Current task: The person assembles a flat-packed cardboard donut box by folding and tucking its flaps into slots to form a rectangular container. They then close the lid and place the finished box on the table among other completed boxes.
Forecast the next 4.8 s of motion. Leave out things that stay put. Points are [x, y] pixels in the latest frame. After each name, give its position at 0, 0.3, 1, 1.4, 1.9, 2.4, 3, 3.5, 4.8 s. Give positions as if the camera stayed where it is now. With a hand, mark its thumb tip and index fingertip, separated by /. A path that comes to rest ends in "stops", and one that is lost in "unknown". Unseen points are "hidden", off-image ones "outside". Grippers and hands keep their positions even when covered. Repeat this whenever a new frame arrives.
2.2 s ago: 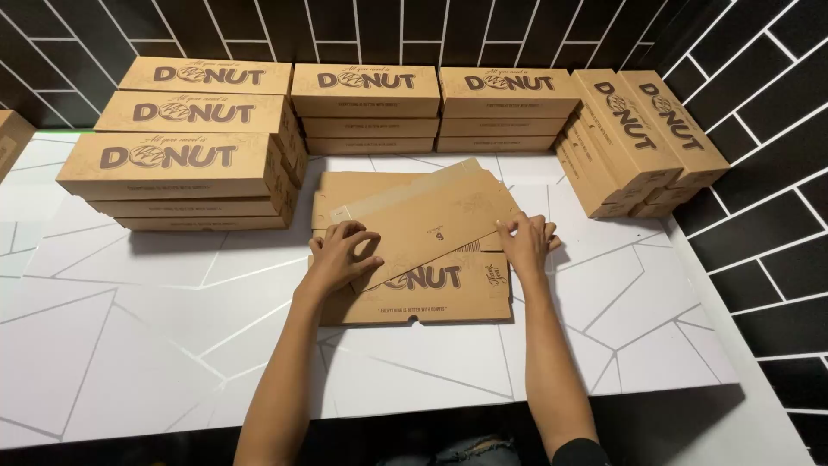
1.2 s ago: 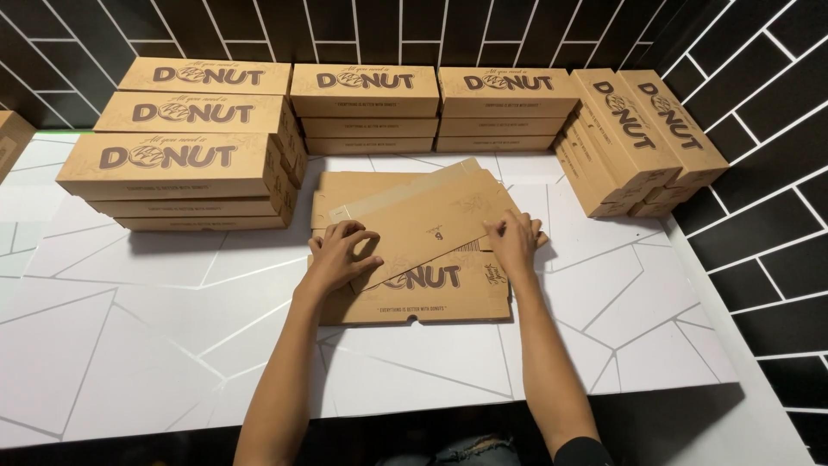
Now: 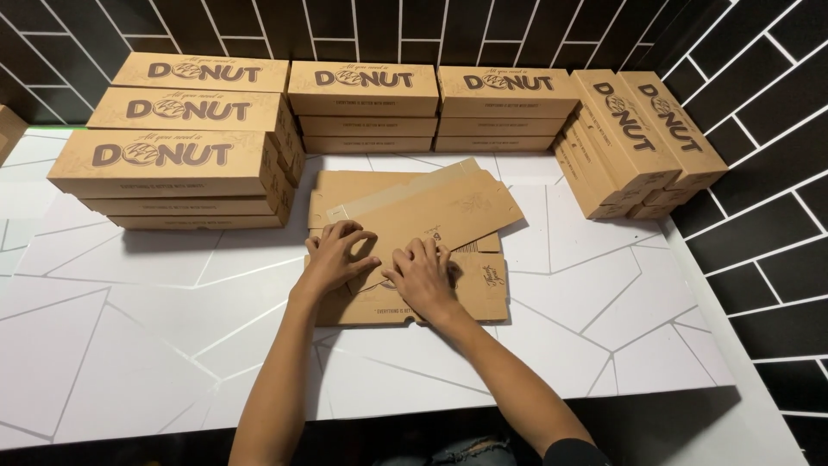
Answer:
right hand: [383, 273]/[402, 272] [467, 226]/[482, 232] [384, 273]/[401, 271] [505, 226]/[516, 232] [380, 275]/[397, 276] [489, 226]/[502, 233] [457, 230]/[469, 237] [417, 256]/[432, 254] [485, 224]/[501, 230]

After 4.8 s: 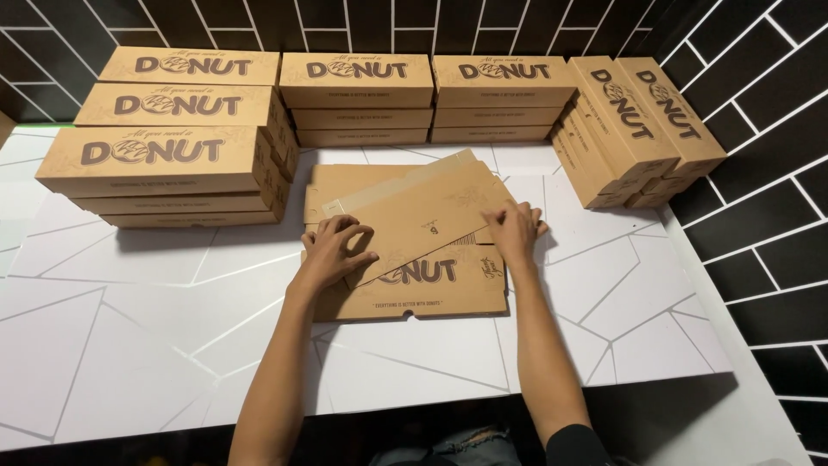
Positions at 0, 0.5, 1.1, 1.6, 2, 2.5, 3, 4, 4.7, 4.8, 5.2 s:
right hand: [483, 215]/[499, 221] [375, 274]/[394, 270] [466, 221]/[478, 228] [442, 226]/[457, 233] [464, 223]/[475, 232] [455, 222]/[467, 230] [416, 250]/[427, 247] [375, 269]/[396, 267] [414, 247]/[429, 251] [379, 267]/[397, 266] [491, 221]/[504, 228]

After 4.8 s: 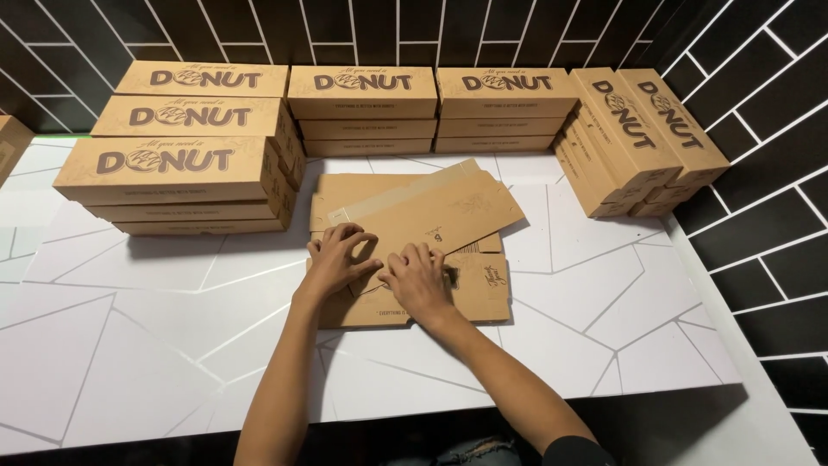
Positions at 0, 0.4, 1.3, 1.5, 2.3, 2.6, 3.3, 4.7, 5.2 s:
right hand: [383, 273]/[401, 272] [495, 229]/[508, 236] [497, 225]/[510, 233] [442, 242]/[457, 249] [462, 231]/[474, 240] [391, 269]/[407, 267] [391, 270]/[407, 271] [488, 228]/[500, 236] [429, 245]/[445, 250]

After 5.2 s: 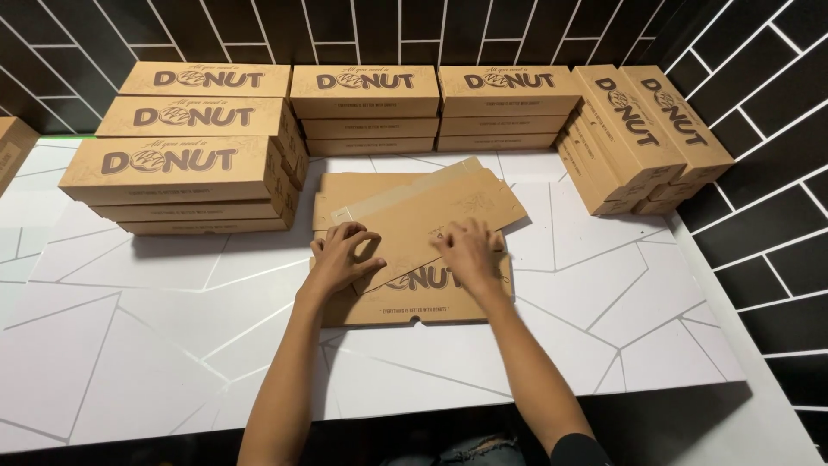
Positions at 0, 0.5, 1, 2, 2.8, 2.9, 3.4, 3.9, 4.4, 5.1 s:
right hand: [433, 242]/[449, 247] [394, 269]/[413, 271] [499, 221]/[512, 231] [481, 225]/[495, 233] [504, 222]/[514, 231] [475, 228]/[488, 235] [446, 235]/[462, 242] [436, 243]/[454, 250] [476, 222]/[490, 229] [427, 250]/[445, 254]

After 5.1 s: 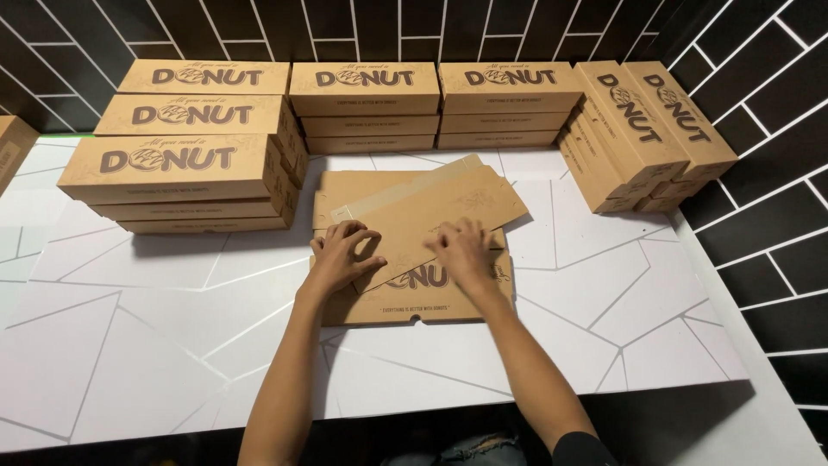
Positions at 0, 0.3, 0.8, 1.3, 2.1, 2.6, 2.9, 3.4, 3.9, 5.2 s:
flat cardboard donut box blank: [427, 219] [426, 219] [428, 219] [427, 220] [428, 219] [427, 219] [426, 221] [415, 236] [434, 250] [414, 246]
left hand: [385, 262]/[378, 238] [385, 262]/[378, 238] [385, 262]/[377, 238] [385, 261]/[379, 238] [385, 261]/[378, 238] [384, 263]/[376, 239] [385, 260]/[377, 239] [381, 242]/[359, 237] [433, 296]/[434, 288] [348, 239]/[345, 233]
right hand: [428, 246]/[445, 250] [499, 219]/[510, 228] [393, 263]/[410, 263] [479, 221]/[491, 230] [507, 217]/[520, 229] [400, 263]/[424, 265] [519, 216]/[535, 229] [443, 229]/[460, 231] [425, 254]/[458, 224] [494, 231]/[502, 210]

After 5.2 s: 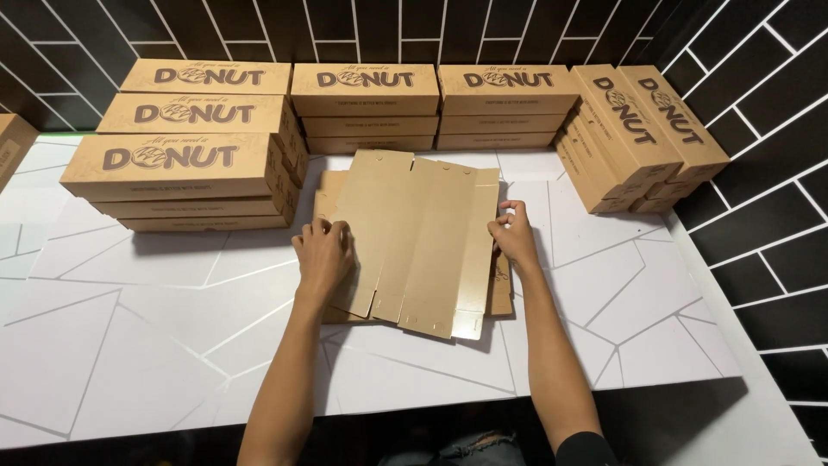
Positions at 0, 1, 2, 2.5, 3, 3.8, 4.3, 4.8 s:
flat cardboard donut box blank: [414, 243] [407, 246] [416, 235] [416, 232] [417, 225] [419, 223] [414, 216] [418, 216]
left hand: [349, 235]/[346, 230] [367, 251]/[365, 225] [329, 291]/[302, 286] [355, 303]/[331, 281] [380, 313]/[376, 304] [366, 301]/[345, 284] [346, 262]/[343, 271] [353, 260]/[351, 268]
right hand: [493, 229]/[501, 209] [507, 223]/[526, 204] [504, 281]/[520, 278] [495, 290]/[502, 285] [473, 297]/[491, 291] [498, 290]/[508, 277] [500, 248]/[511, 240] [365, 283]/[350, 244]

